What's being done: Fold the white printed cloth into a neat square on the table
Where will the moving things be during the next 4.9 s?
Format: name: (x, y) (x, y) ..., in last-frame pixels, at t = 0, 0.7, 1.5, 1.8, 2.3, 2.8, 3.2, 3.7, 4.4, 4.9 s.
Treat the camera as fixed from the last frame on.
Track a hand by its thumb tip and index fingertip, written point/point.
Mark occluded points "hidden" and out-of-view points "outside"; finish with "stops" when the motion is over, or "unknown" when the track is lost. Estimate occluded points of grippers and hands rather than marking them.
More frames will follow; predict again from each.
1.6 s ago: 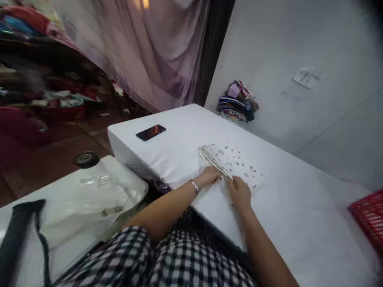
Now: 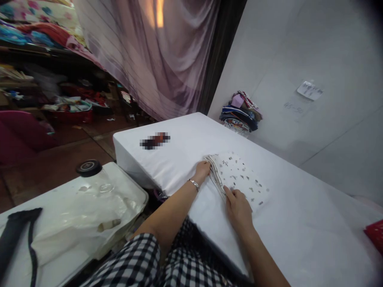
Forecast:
white printed cloth: (238, 179) (239, 179) (229, 181) (229, 179) (232, 178) (235, 179) (235, 182) (237, 183) (235, 184) (234, 185)
right hand: (230, 198)/(225, 187) (221, 182)/(220, 171) (229, 165)/(232, 158) (232, 167)/(235, 160) (233, 165)/(235, 160) (245, 178)/(244, 170) (249, 176)/(249, 169) (245, 170)/(246, 163) unknown

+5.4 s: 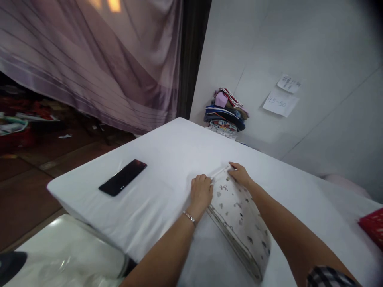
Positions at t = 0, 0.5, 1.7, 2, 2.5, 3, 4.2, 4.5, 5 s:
white printed cloth: (239, 217) (241, 217) (240, 217) (238, 217) (237, 217) (235, 214) (238, 214) (243, 210) (242, 206)
left hand: (211, 185)/(212, 185) (212, 183)/(212, 182) (210, 180)/(211, 177) (208, 180)/(208, 182) stops
right hand: (230, 171)/(228, 162) (231, 171)/(227, 169) (228, 165)/(226, 161) (226, 166)/(223, 162) (225, 166)/(225, 161) (216, 172)/(216, 166) (237, 188)/(236, 178) (227, 224)/(223, 203) (226, 257)/(223, 227)

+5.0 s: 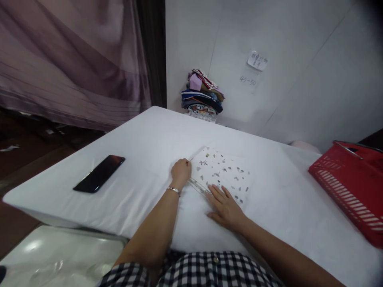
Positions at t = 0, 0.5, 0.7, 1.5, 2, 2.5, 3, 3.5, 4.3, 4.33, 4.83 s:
white printed cloth: (220, 176) (218, 179) (220, 180) (220, 180) (221, 180) (227, 184) (228, 186) stops
left hand: (189, 162)/(189, 164) (189, 160)/(188, 163) (192, 160)/(189, 163) (196, 161)/(190, 165) (199, 162)/(193, 165) (202, 168)/(200, 175) (203, 180)/(199, 178) (202, 183)/(194, 177) (190, 197)/(196, 176) (189, 198)/(196, 177) (185, 195)/(203, 184)
right hand: (210, 216)/(206, 195) (244, 196)/(243, 183) (257, 192)/(258, 185) (242, 189)/(237, 189) (242, 190)/(239, 185) (250, 191)/(247, 187) (254, 193)/(252, 185) (257, 192)/(261, 185) (264, 213)/(256, 202) (264, 213)/(255, 202) (261, 217)/(254, 203)

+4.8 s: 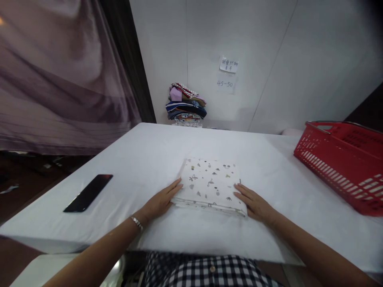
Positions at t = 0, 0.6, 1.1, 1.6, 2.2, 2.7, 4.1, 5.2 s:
white printed cloth: (210, 185) (211, 184) (223, 172) (225, 189) (222, 189) (221, 189) (218, 189) (217, 188)
left hand: (169, 199)/(183, 185) (175, 203)/(182, 189) (185, 174)/(188, 163) unknown
right hand: (244, 206)/(235, 194) (242, 205)/(236, 190) (259, 169)/(253, 163) (237, 161)/(237, 166) (228, 164)/(231, 156) (209, 180)/(207, 171) (196, 185)/(199, 186) (194, 188)/(196, 186)

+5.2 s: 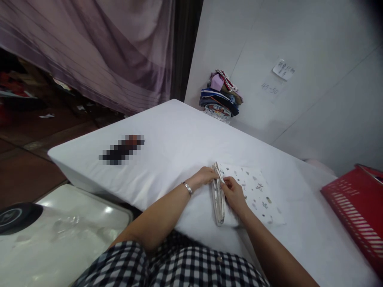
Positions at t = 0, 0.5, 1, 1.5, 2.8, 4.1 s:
left hand: (220, 177)/(215, 178) (218, 174)/(215, 177) (221, 179)/(217, 182) (216, 178)/(213, 181) (213, 172)/(213, 174) (214, 166)/(213, 168)
right hand: (222, 183)/(222, 182) (228, 182)/(228, 181) (227, 183)/(227, 182) (226, 184)/(226, 183) (222, 175)/(220, 173) (226, 174)/(226, 173)

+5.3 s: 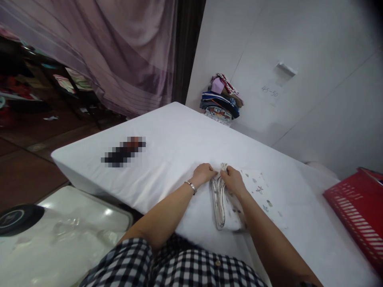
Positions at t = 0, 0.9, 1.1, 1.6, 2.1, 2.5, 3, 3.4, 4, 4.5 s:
white printed cloth: (247, 198) (246, 197) (246, 197) (246, 197) (246, 197) (246, 197) (247, 199) (239, 197) stops
left hand: (217, 173)/(213, 174) (213, 167)/(213, 169) (214, 166)/(214, 168) (219, 168)/(214, 167) (214, 168)/(212, 168) (215, 167)/(212, 165) (229, 175)/(227, 162) (229, 185)/(226, 169) (230, 186)/(226, 170) (232, 187)/(227, 171)
right hand: (223, 171)/(224, 176) (216, 170)/(217, 172) (215, 171)/(218, 172) (220, 178)/(215, 173) (209, 214)/(210, 194) (207, 223)/(207, 199) (239, 199)/(241, 183) (253, 190)/(256, 181) (254, 178)/(256, 171) (255, 193)/(254, 181)

